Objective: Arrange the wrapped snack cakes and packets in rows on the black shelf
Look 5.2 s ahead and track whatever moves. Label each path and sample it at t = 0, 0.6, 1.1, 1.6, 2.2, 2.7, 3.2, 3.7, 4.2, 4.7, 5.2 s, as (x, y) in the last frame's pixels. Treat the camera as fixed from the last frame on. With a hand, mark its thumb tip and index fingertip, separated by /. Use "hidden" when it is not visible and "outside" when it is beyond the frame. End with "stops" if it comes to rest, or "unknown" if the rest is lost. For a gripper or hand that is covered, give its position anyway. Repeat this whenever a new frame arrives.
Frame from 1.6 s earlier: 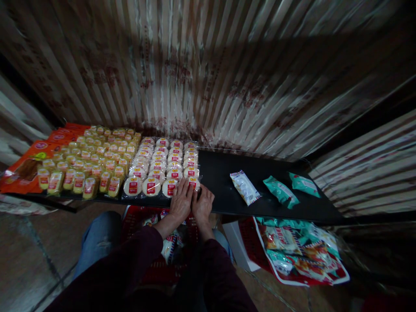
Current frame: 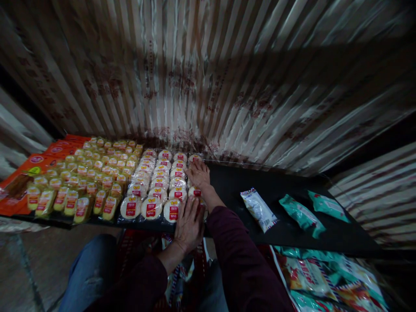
left hand: (204, 223)/(204, 207) (201, 222)/(203, 207) (202, 223)/(202, 208) (202, 223)/(203, 210) (181, 234)/(185, 218) (175, 230)/(176, 211) (175, 229)/(173, 209) (175, 228)/(174, 210) (169, 231)/(169, 212) (155, 233)/(155, 214) (156, 233)/(158, 215)
right hand: (186, 169)/(190, 162) (186, 170)/(190, 164) (187, 170)/(191, 164) (197, 165)/(199, 161) (200, 206)/(203, 193) (168, 216)/(170, 201) (169, 200)/(172, 187) (164, 194)/(168, 182) (166, 222)/(168, 206) (162, 221)/(166, 205) (162, 219)/(166, 204)

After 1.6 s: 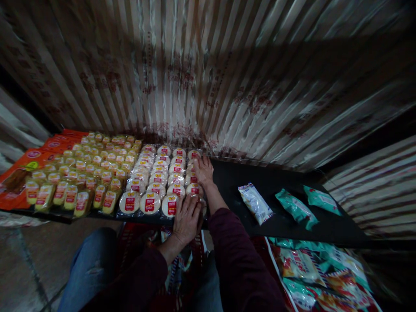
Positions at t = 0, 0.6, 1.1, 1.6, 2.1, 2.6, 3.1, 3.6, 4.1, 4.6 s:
left hand: (200, 216)/(202, 204) (180, 226)/(184, 211) (174, 222)/(175, 205) (174, 222)/(172, 203) (175, 221)/(173, 203) (168, 223)/(169, 205) (155, 225)/(155, 207) (155, 226)/(158, 208) (154, 229)/(156, 210) (185, 241)/(188, 222)
right hand: (196, 160)/(198, 156) (199, 200)/(202, 187) (167, 209)/(169, 195) (168, 194)/(171, 181) (164, 188)/(168, 177) (165, 215)/(167, 199) (162, 214)/(165, 199) (162, 212)/(165, 197) (168, 217)/(172, 199) (198, 219)/(204, 205)

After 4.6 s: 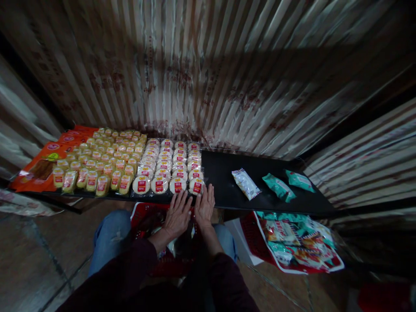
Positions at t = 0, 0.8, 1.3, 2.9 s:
left hand: (190, 213)/(193, 198) (197, 206)/(197, 193) (197, 206)/(197, 192) (178, 208)/(181, 195)
right hand: (200, 196)/(205, 185) (204, 179)/(203, 174) (204, 179)/(201, 175) (183, 204)/(181, 193)

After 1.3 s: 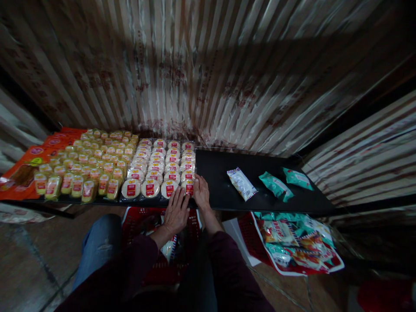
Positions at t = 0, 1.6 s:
left hand: (189, 209)/(189, 194) (169, 212)/(173, 198)
right hand: (197, 180)/(194, 176) (173, 208)/(172, 196)

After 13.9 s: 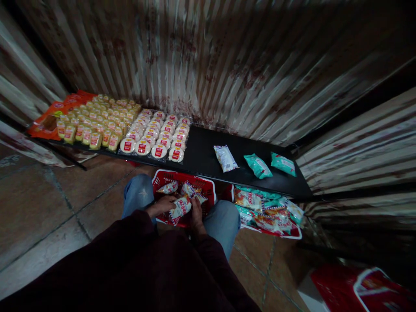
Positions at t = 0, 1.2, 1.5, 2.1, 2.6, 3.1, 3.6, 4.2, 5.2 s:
white snack packet with red lettering: (180, 208) (180, 202) (182, 200) (182, 200) (182, 198) (188, 196) (177, 197) (175, 199) (185, 198)
left hand: (173, 208)/(178, 204) (179, 197)/(177, 195) (177, 195)/(176, 192) (174, 191)/(174, 192) (173, 192)/(169, 191) (176, 196)/(174, 193) (178, 195)/(180, 199) (175, 193)/(180, 198) (178, 201)/(179, 195)

